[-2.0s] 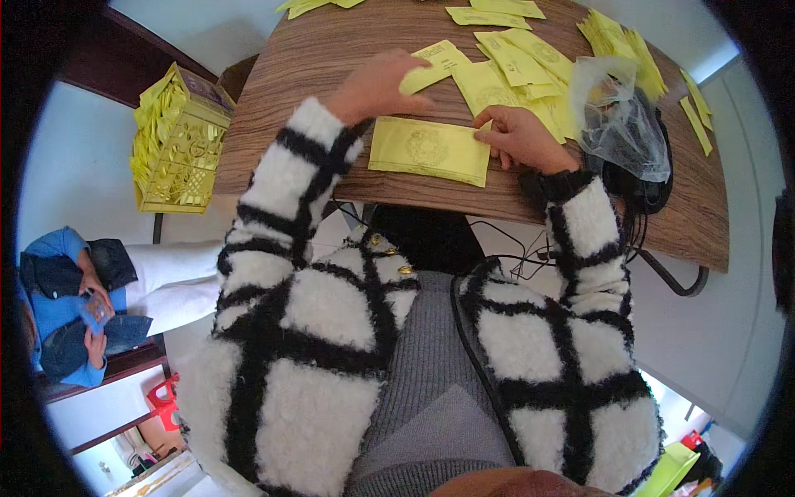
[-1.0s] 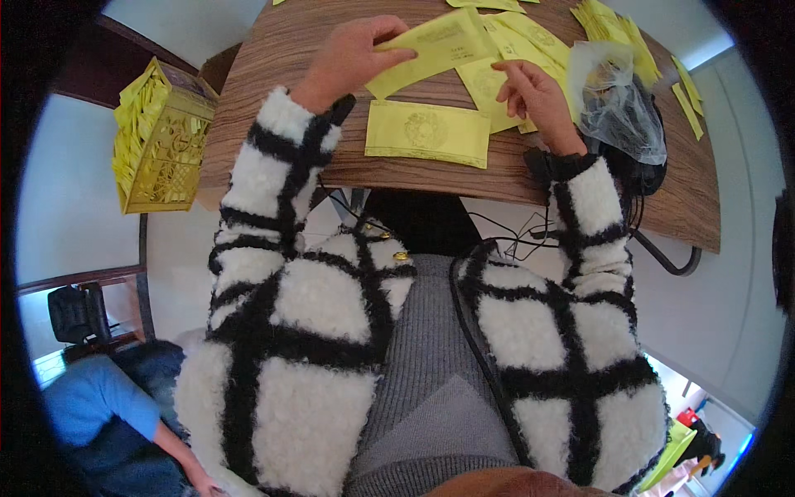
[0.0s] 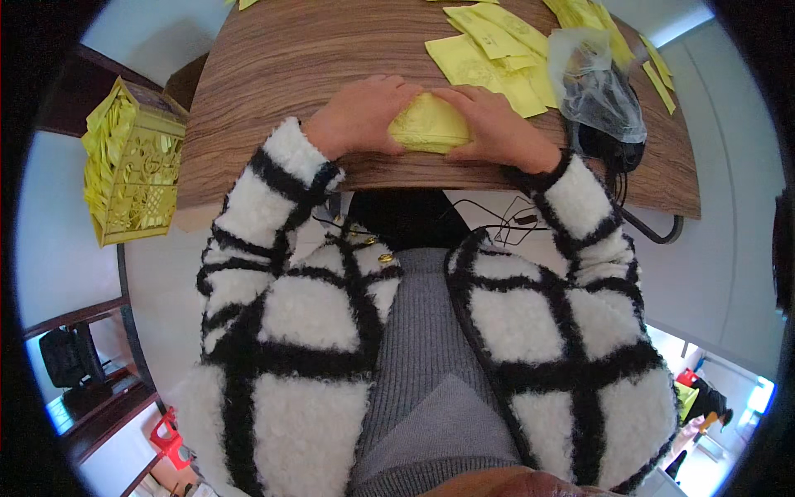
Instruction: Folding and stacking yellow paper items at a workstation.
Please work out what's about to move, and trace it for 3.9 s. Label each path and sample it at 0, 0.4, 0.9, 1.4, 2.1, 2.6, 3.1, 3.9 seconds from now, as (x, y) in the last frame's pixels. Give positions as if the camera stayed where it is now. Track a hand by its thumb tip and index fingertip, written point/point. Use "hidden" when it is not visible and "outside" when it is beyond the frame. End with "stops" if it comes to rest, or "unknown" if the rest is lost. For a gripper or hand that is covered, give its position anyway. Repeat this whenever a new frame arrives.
yellow paper envelope: (430, 118) (444, 110) (444, 110) (444, 110) (444, 110) hidden hidden hidden
yellow paper envelope: (467, 65) (467, 65) (478, 61) (520, 5) (442, 61) (441, 105) (451, 107) (444, 114)
left hand: (396, 140)/(420, 88) (400, 131)/(424, 84) (422, 141)/(454, 91) (422, 134)/(433, 71) (405, 81)/(415, 66) (409, 101)/(407, 80) (415, 148)/(445, 79) (412, 137)/(437, 82)
right hand: (450, 150)/(432, 90) (478, 82)/(489, 63) (477, 92)/(489, 48) (502, 32)/(505, 19) (494, 47)/(482, 27) (475, 99)/(474, 93) (475, 100)/(473, 91) (463, 153)/(449, 82)

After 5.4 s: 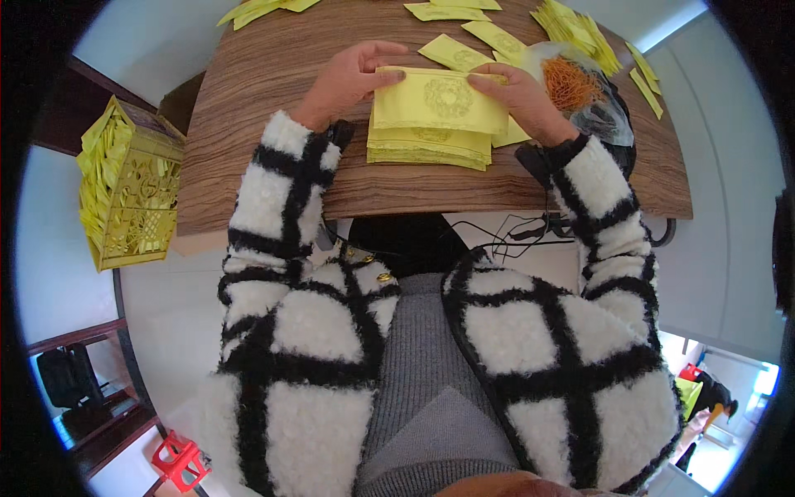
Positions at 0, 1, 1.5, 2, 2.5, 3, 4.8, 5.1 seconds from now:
yellow paper envelope: (440, 101) (426, 133) (426, 133) (426, 133) hidden hidden hidden hidden
yellow paper envelope: (457, 56) (457, 58) (463, 46) (424, 98) (421, 115) (425, 121) hidden hidden
yellow paper envelope: hidden (502, 118) (502, 118) (502, 118) (502, 118) (502, 118) (428, 103) (416, 114)
left hand: (400, 74)/(400, 55) (393, 92)/(393, 84) (394, 71)/(389, 56) (392, 77)/(399, 60) (388, 101)/(390, 91) (414, 151)/(427, 68) (380, 100)/(355, 54) (363, 103)/(361, 74)
right hand: (471, 77)/(469, 81) (463, 84)/(475, 46) (475, 43)/(480, 26) (441, 90)/(435, 75) (440, 120)/(437, 75) (430, 161)/(427, 83) (446, 91)/(439, 81) (433, 105)/(433, 89)

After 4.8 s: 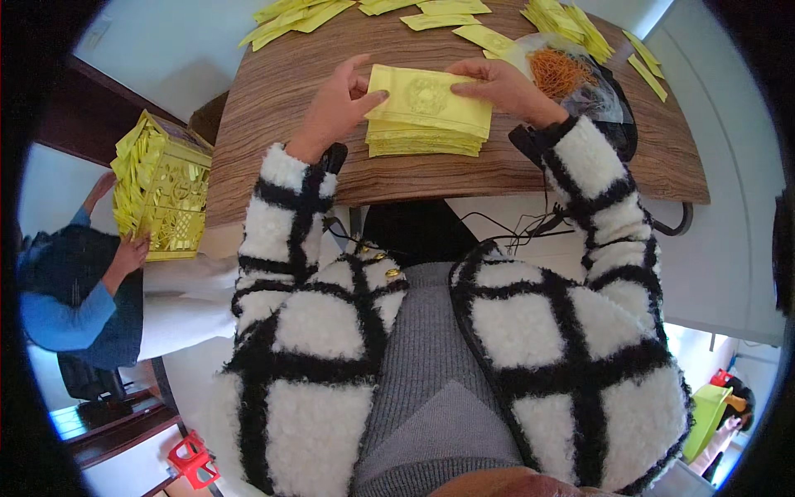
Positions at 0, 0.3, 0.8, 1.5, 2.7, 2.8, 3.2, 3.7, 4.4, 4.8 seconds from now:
yellow paper envelope: (430, 99) (421, 111) (426, 116) (437, 118) stops
left hand: (388, 100)/(362, 59) (374, 105)/(371, 77) (412, 150)/(418, 71) (410, 150)/(408, 109) (410, 153)/(407, 111) (411, 151)/(408, 107) (418, 156)/(424, 104) (419, 156)/(425, 105) (419, 153)/(430, 105) (415, 157)/(424, 109)
right hand: (452, 88)/(446, 79) (443, 103)/(442, 86) (423, 147)/(418, 83) (503, 87)/(516, 75) (477, 113)/(488, 84) (480, 114)/(490, 85) (492, 123)/(499, 93) (487, 95)/(500, 79) (482, 75)/(493, 64) (477, 83)/(487, 64)

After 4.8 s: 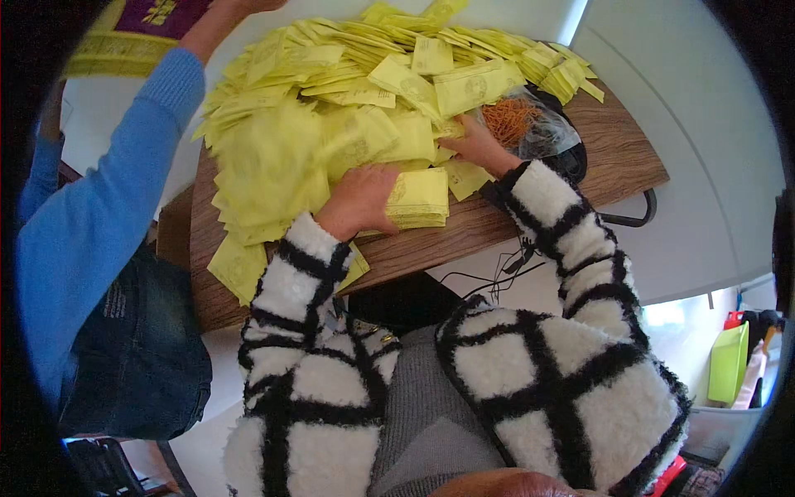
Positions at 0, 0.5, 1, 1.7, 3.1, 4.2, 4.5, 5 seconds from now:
yellow paper envelope: hidden (206, 280) (206, 280) (206, 280) (224, 273) (215, 251) stops
yellow paper envelope: hidden hidden hidden (307, 212) (283, 292) (281, 276) stops
left hand: (392, 224)/(394, 178) (396, 223)/(398, 178) (396, 226)/(406, 168) (306, 159)/(298, 132) (201, 246)/(185, 250) (287, 297)/(249, 241) (284, 284)/(251, 238) (278, 268)/(247, 234)
right hand: (438, 143)/(445, 122) (453, 154)/(458, 125) (421, 216)/(414, 155) (421, 208)/(406, 157) (333, 297)/(310, 270) (319, 277)/(305, 251) (322, 275)/(307, 248) (330, 281)/(314, 264)

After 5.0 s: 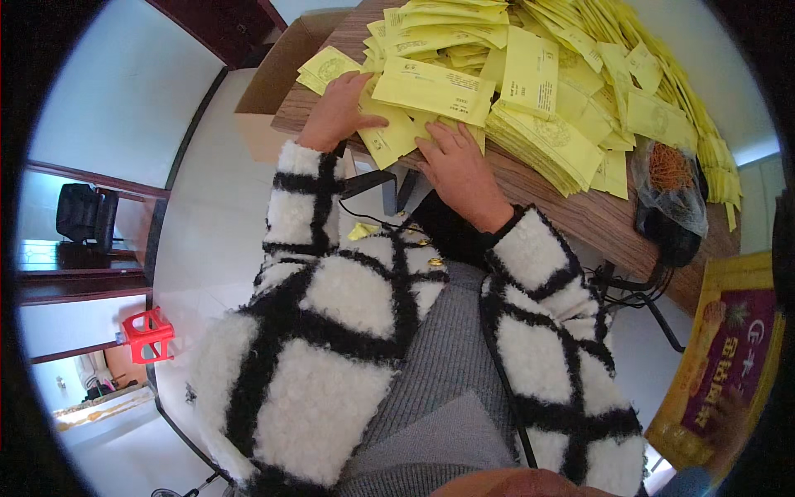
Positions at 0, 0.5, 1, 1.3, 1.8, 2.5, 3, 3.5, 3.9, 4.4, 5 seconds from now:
small bunch of yellow envelopes: (434, 88) (434, 88) (434, 88) (438, 91) (449, 90) (436, 36) (528, 128) (613, 159) (637, 183) (610, 189) (651, 180)
left hand: (380, 121)/(370, 73) (375, 122)/(361, 80) (392, 135)/(376, 67) (414, 109)/(430, 51) (414, 94)/(449, 65) (414, 52)/(422, 24) (531, 122)/(540, 107) (535, 135)/(552, 86) (511, 147)/(564, 115) (499, 144)/(532, 119) (516, 164)/(558, 126)
right hand: (425, 165)/(422, 141) (444, 176)/(442, 159) (447, 180)/(445, 168) (448, 182)/(444, 169) (491, 188)/(489, 173) (549, 166)/(554, 147) (540, 142)/(559, 113) (613, 171)/(625, 159) (639, 205)/(656, 190) (614, 206)/(629, 198) (652, 192)/(669, 182)

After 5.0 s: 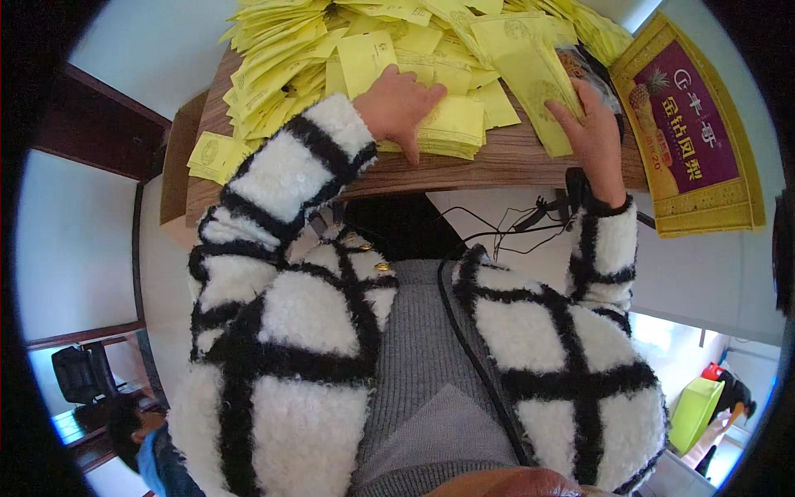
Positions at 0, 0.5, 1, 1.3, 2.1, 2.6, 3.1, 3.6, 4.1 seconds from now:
small bunch of yellow envelopes: (544, 93) (468, 85) (438, 108) (443, 114) (437, 114) (436, 115) (435, 116) (430, 122) (424, 122)
left hand: (411, 153)/(433, 96) (370, 132)/(405, 75) (359, 113)/(384, 67) (421, 141)/(442, 69) (411, 141)/(429, 97) (416, 150)/(433, 96) (423, 124)/(421, 106) (404, 141)/(422, 112) (400, 140)/(425, 111)
right hand: (550, 103)/(564, 85) (484, 87)/(479, 68) (443, 101)/(437, 84) (438, 101)/(436, 82) (452, 147)/(442, 86) (454, 145)/(446, 91) (455, 148)/(445, 94) (443, 153)/(433, 99) (437, 148)/(430, 101)

